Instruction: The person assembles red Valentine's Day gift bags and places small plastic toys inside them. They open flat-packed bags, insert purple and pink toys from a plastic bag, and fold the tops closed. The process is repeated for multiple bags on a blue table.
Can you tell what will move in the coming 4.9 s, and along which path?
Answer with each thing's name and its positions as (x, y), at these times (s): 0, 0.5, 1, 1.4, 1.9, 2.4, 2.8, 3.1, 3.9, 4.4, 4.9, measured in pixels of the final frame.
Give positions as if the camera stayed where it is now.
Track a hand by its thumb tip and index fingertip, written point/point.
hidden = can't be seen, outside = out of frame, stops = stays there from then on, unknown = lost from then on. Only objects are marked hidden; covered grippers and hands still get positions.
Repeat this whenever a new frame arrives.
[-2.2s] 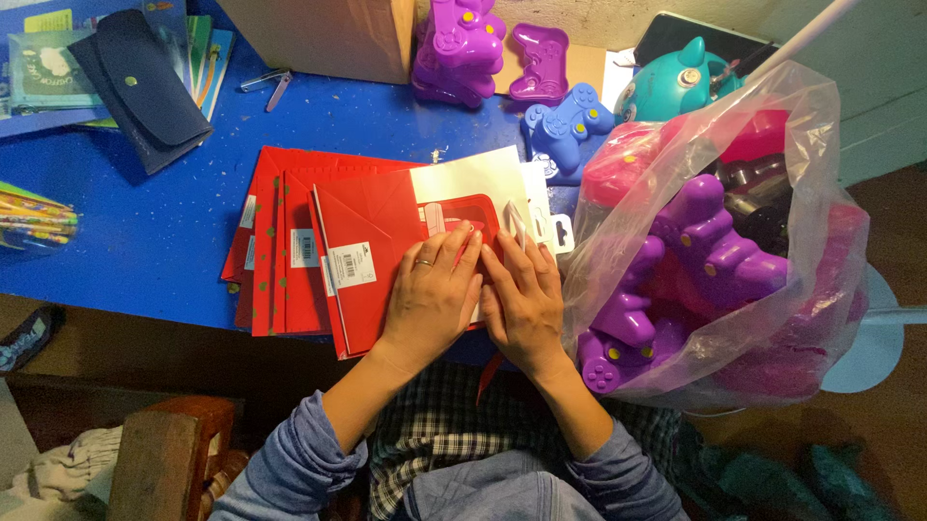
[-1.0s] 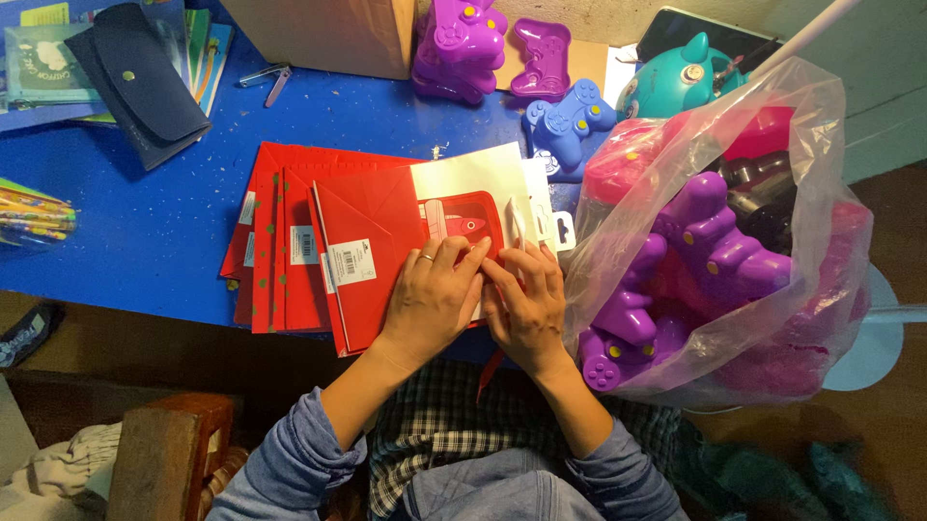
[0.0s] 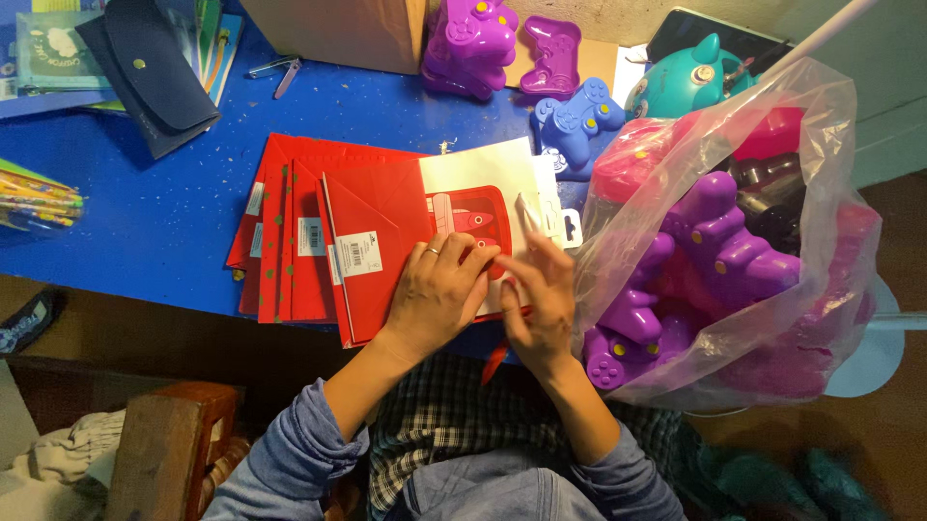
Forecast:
white and red Packed with Love gift bag: (437, 234) (431, 227) (430, 230) (435, 234) (448, 208) (471, 235) (471, 198) (472, 164) (467, 167) (428, 134) (390, 138)
left hand: (487, 274)/(493, 248) (505, 250)/(499, 221) (485, 259)/(487, 218) (422, 243)/(400, 188) (350, 188)/(353, 198) (463, 229)/(439, 211) (434, 219)/(433, 191) (430, 119)/(416, 113) (368, 89)/(359, 80) (260, 52)/(291, 50) (245, 49)/(306, 10)
right hand: (509, 282)/(503, 256) (512, 253)/(526, 205) (516, 229)/(536, 180) (512, 238)/(522, 189) (554, 228)/(570, 179) (526, 260)/(546, 199) (515, 282)/(494, 208) (441, 222)/(435, 210) (504, 213)/(488, 194) (595, 198)/(607, 159) (536, 239)/(564, 167)

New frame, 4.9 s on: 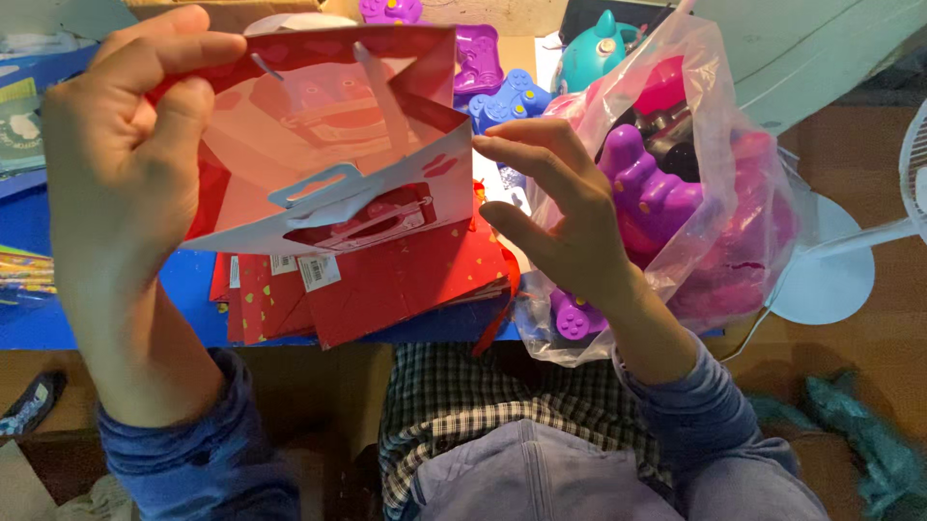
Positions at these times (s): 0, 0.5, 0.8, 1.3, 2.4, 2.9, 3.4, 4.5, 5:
white and red Packed with Love gift bag: (336, 152) (354, 135) (353, 142) (310, 137) (353, 143) (399, 230) (435, 240) (513, 280) (518, 447)
purple toy game controller: (647, 185) (647, 185) (647, 185) (647, 185) (536, 37) (369, 240) (428, 280) (463, 288) (466, 422)
left hand: (183, 91)/(229, 49) (310, 149)/(294, 146) (348, 144)/(254, 44) (554, 220)/(572, 195) (213, 61)/(223, 67) (334, 291)/(313, 234) (306, 280)/(278, 166) (398, 363)/(405, 245) (346, 508)/(398, 387)
right hand: (477, 213)/(486, 144) (442, 193)/(450, 113) (446, 197)/(446, 128) (562, 218)/(572, 201) (547, 100)/(597, 6) (418, 278)/(371, 188) (486, 280)/(445, 241) (467, 261)/(452, 262) (564, 476)/(546, 435)

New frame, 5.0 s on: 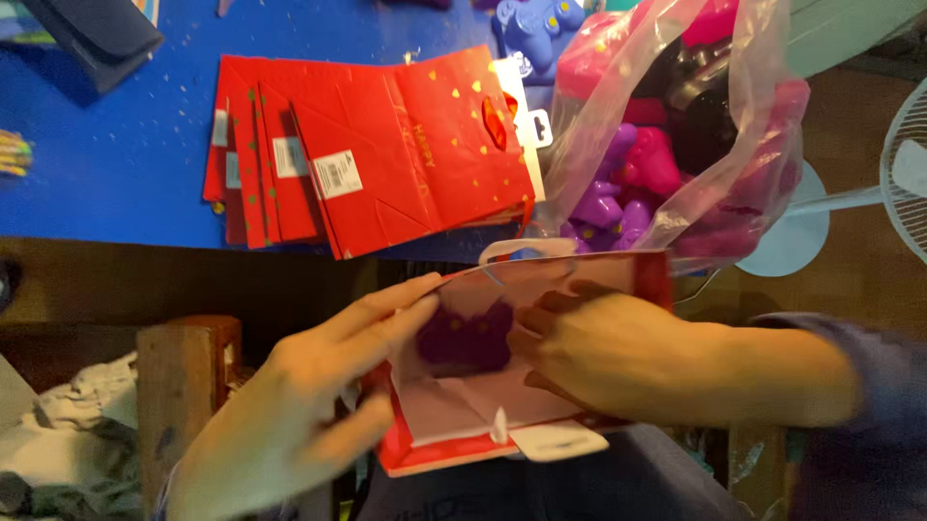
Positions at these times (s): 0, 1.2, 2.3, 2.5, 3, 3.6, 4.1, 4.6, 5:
white and red Packed with Love gift bag: (514, 362) (539, 314) (500, 329) (449, 322) (446, 314) (450, 313) (448, 314) (482, 315) (479, 317)
purple toy game controller: (466, 339) hidden (432, 286) (421, 297) (438, 306) stops
pink toy game controller: (655, 159) (655, 159) (655, 159) (655, 159) (655, 159) (655, 159) (655, 159) (655, 159) (635, 167)
left hand: (371, 402)/(426, 299) (463, 355)/(497, 282) (400, 348)/(413, 276) (393, 334)/(404, 265) (384, 334)/(396, 261) (386, 323)/(395, 260) (388, 312)/(385, 258) (446, 266)/(448, 218) (443, 280)/(445, 234)
right hand: (553, 388)/(539, 354) (536, 339)/(505, 302) (444, 349)/(435, 331) (476, 341)/(467, 327) (693, 166)/(713, 155) (659, 129)/(704, 79) (618, 161)/(632, 127) (604, 171)/(622, 124) (626, 187)/(620, 132)

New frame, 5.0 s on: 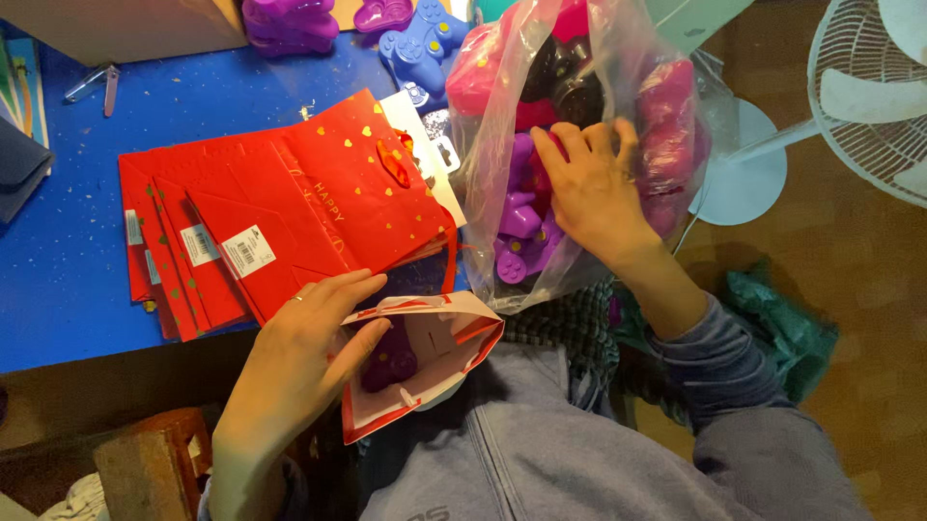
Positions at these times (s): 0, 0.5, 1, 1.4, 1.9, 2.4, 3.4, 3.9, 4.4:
white and red Packed with Love gift bag: (420, 359) (413, 360) (392, 385) (392, 385) (392, 385) (392, 385) (385, 352) (383, 374) (434, 371)
pink toy game controller: (546, 171) (555, 166) (373, 281) (373, 274) (409, 310) (414, 289) (377, 360) (429, 331) hidden
left hand: (383, 327)/(377, 278) (386, 305)/(372, 258) (358, 298)/(340, 226) (347, 297)/(364, 230) (390, 289)/(432, 264) (447, 336)/(390, 235) (396, 379)/(372, 322) (466, 371)/(430, 308) (490, 339)/(477, 300)
right hand: (559, 181)/(537, 131) (571, 202)/(605, 126) (466, 318)/(476, 255) (444, 336)/(449, 239) (463, 300)/(421, 268) (460, 295)/(423, 253) (452, 292)/(462, 285) (443, 320)/(454, 315) (459, 302)/(470, 294)

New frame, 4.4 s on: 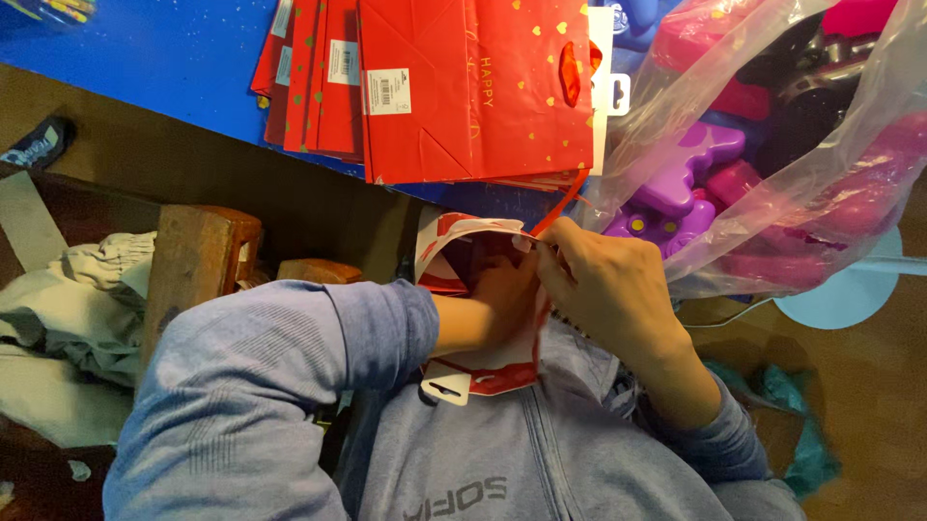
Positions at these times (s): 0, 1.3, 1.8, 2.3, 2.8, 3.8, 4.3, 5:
white and red Packed with Love gift bag: (481, 304) (489, 284) (484, 269) (475, 255) (482, 259) outside outside outside
left hand: (523, 307)/(528, 265) (481, 345)/(502, 316) (478, 307)/(498, 285) (480, 294)/(487, 280) (454, 257)/(463, 244) outside outside (510, 156)/(509, 86)
right hand: (542, 253)/(557, 250) (529, 251)/(510, 189) (527, 283)/(503, 256) (495, 292)/(497, 241) (491, 293)/(484, 232) (509, 90)/(508, 27) (510, 125)/(500, 99) (551, 119)/(565, 75)

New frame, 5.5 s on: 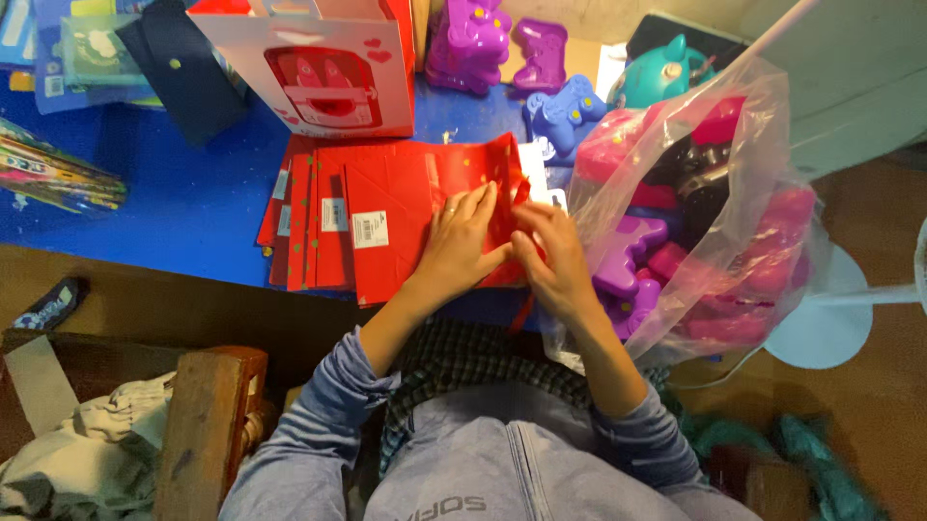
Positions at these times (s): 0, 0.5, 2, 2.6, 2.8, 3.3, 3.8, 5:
red HAPPY gift bag with gold hearts: (437, 220) (419, 216) (461, 397) (474, 357) (461, 364) (469, 356) (487, 421) (486, 378)
purple toy game controller: (626, 253) (626, 253) (626, 253) (626, 253) (625, 249) (651, 237) (599, 319) (506, 295)
left hand: (513, 248)/(490, 182) (463, 235)/(470, 203) (333, 302)/(374, 273) (453, 302)/(479, 287) (427, 303)/(453, 282) (420, 285)/(435, 263) (468, 328)/(497, 319) (473, 277)/(471, 227)
right hand: (517, 238)/(518, 209) (503, 254)/(494, 245) (842, 280)/(765, 256) (614, 288)/(619, 262) (598, 304)/(605, 260) (648, 278)/(670, 242) (712, 341)/(667, 286) (521, 353)/(548, 320)

